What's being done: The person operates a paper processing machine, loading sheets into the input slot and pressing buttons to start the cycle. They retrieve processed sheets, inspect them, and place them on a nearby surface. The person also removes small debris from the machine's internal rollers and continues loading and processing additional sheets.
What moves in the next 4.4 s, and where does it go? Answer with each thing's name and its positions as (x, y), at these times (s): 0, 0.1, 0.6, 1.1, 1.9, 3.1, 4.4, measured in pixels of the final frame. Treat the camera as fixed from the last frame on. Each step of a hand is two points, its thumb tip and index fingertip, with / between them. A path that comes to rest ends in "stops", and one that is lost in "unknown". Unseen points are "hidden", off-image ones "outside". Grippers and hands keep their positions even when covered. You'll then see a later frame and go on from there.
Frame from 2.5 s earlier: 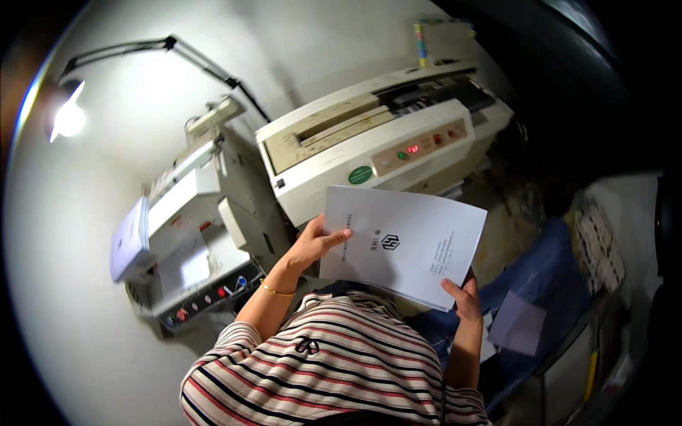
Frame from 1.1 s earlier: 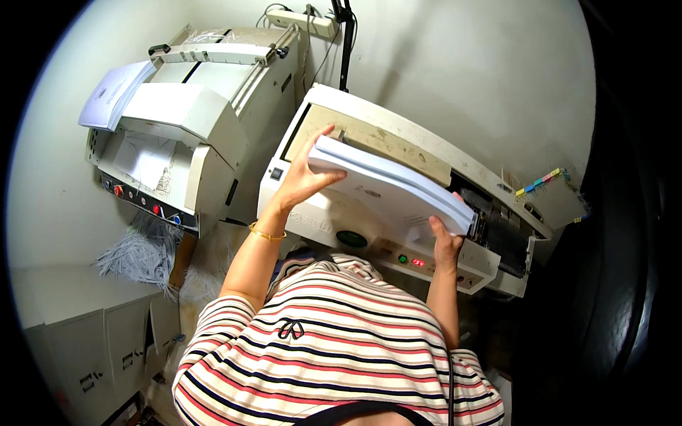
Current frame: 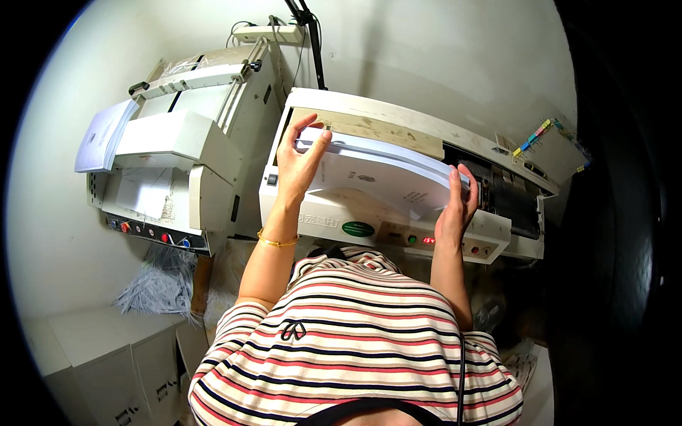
left hand: (331, 134)/(314, 117) (332, 134)/(315, 116) (335, 158)/(314, 121) (336, 169)/(323, 143) (324, 149)/(337, 145) (315, 175)/(320, 167) (331, 181)/(324, 171)
right hand: (457, 174)/(461, 167) (458, 175)/(461, 167) (437, 190)/(453, 169) (428, 193)/(438, 182) (434, 197)/(443, 181) (438, 190)/(445, 174) (458, 179)/(462, 165)

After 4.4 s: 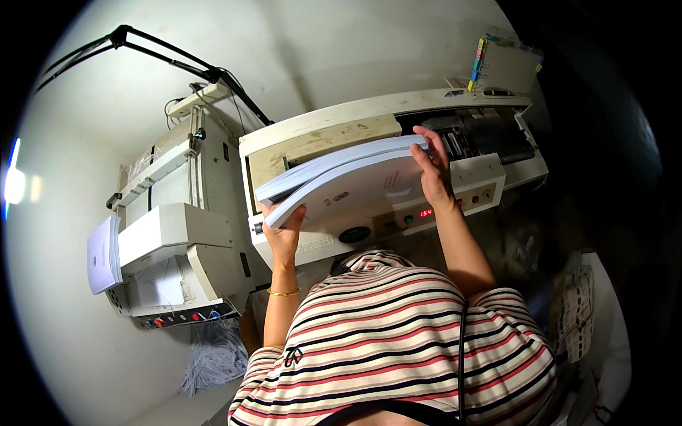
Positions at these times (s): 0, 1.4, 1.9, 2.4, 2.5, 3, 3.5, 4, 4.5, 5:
thick stack of white printed pages: (350, 183) (350, 179) (350, 177) (355, 178) (354, 182) (357, 145) (357, 150) (358, 162) (335, 166) (334, 173)
left hand: (304, 208)/(294, 202) (314, 209)/(281, 176) (305, 197)/(283, 178) (301, 198)/(282, 153) (320, 191)/(307, 147) (331, 172)/(311, 153) (323, 182)/(307, 162) (328, 186)/(307, 163) (329, 182)/(308, 161) (323, 194)/(283, 178)
right hand: (414, 147)/(414, 132) (400, 178)/(401, 155) (404, 167)/(403, 149) (407, 175)/(406, 162) (398, 181)/(397, 170) (423, 159)/(429, 136) (386, 173)/(390, 148) (387, 170)/(400, 137) (329, 178)/(312, 124) (337, 174)/(328, 138)

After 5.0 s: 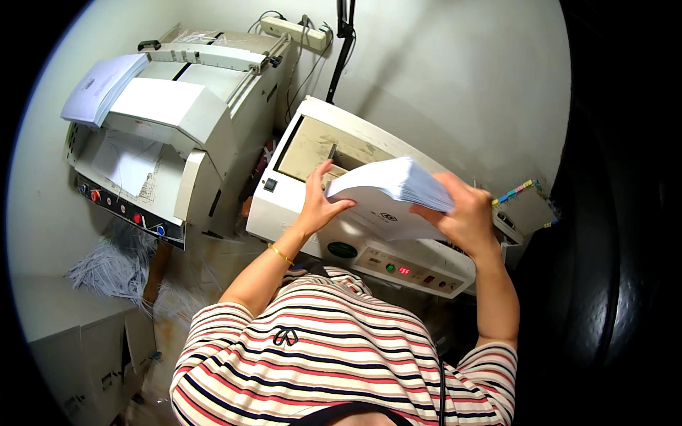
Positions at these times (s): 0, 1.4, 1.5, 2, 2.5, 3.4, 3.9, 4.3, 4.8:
thick stack of white printed pages: (391, 199) (387, 208) (386, 206) (386, 207) (383, 212) (382, 202) (378, 201) (435, 189) (394, 195)
left hand: (354, 203)/(330, 163) (350, 198)/(337, 149) (349, 199)/(336, 147) (351, 200)/(338, 145) (348, 197)/(340, 159) (342, 194)/(335, 169) (341, 196)/(319, 156) (388, 189)/(384, 156) (359, 191)/(361, 170)
right hand: (414, 209)/(432, 180) (428, 233)/(436, 220) (429, 233)/(437, 220) (436, 237)/(441, 221) (433, 239)/(439, 225) (401, 215)/(429, 174) (382, 211)/(397, 189) (451, 231)/(467, 215) (400, 224)/(415, 208)

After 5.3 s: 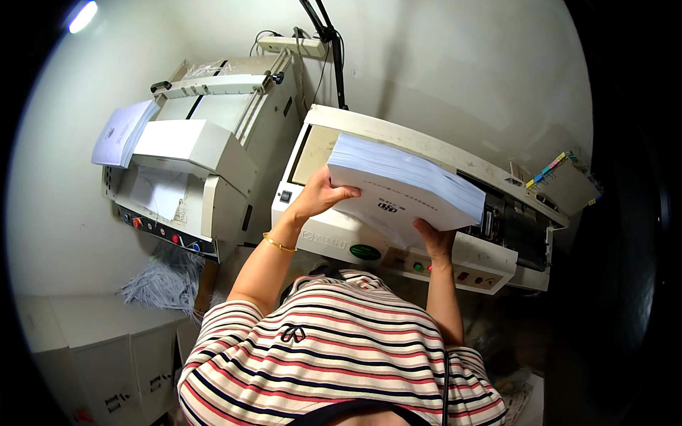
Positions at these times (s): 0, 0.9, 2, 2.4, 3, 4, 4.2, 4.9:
thick stack of white printed pages: (401, 192) (406, 187) (453, 186) (423, 163) (400, 158) (387, 167) (393, 168) (398, 174)
left hand: (360, 192)/(359, 174) (299, 230)/(290, 206) (304, 227)/(294, 206) (299, 228)/(291, 208) (295, 227)/(290, 209) (349, 176)/(338, 140) (350, 173)/(350, 155) (346, 171)/(348, 157)
right hand: (415, 223)/(430, 201) (420, 221)/(440, 197) (477, 179)/(478, 155) (440, 150)/(434, 131) (406, 151)/(410, 133) (389, 176)/(397, 159) (403, 182)/(407, 163) (443, 200)/(442, 201)

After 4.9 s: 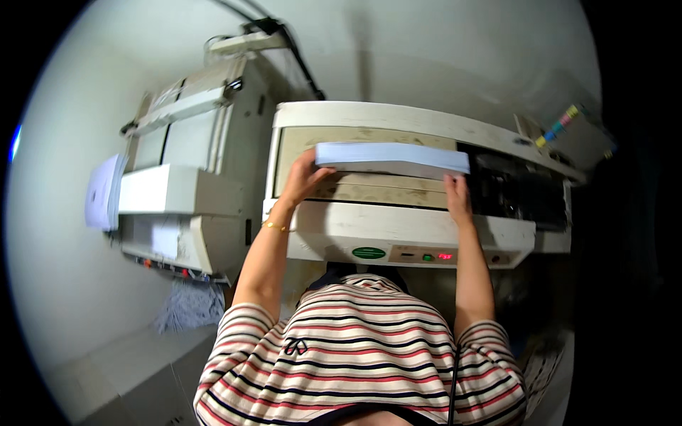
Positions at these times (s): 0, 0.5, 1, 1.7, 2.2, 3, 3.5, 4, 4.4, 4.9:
thick stack of white printed pages: (392, 160) (393, 156) (380, 157) (360, 164) (353, 171) (358, 173) stops
left hand: (333, 170)/(332, 154) (339, 167)/(335, 147) (338, 169)/(334, 151) (289, 199)/(281, 182) (290, 229)/(283, 214) (301, 220)/(288, 220) stops
right hand: (448, 178)/(448, 178) (451, 175)/(452, 168) (418, 165)/(415, 140) (386, 167)/(385, 147) (381, 165)/(380, 144) (383, 162)/(382, 141) stops

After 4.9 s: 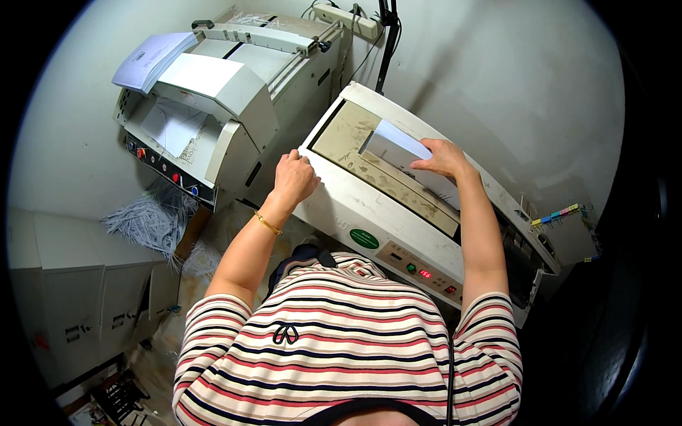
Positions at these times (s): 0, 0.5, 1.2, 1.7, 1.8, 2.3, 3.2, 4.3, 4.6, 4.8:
thick stack of white printed pages: (409, 157) (410, 157) (415, 157) (423, 165) (423, 167) (433, 172) stops
left hand: (317, 181)/(304, 174) (317, 180)/(304, 174) (316, 179)/(303, 173) (311, 180)/(299, 174) (309, 178)/(298, 174) (303, 176)/(291, 173) (347, 260)/(352, 260) (311, 337)/(312, 330) (303, 325)/(304, 317) (298, 325)/(298, 315)
right hand: (413, 167)/(420, 149) (414, 167)/(421, 150) (425, 173)/(432, 154) (444, 192)/(450, 174) (448, 196)/(453, 177) (463, 206)/(473, 185) (292, 345)/(287, 344) (319, 375)/(321, 374) (346, 383)/(355, 387) (352, 381)/(362, 382)

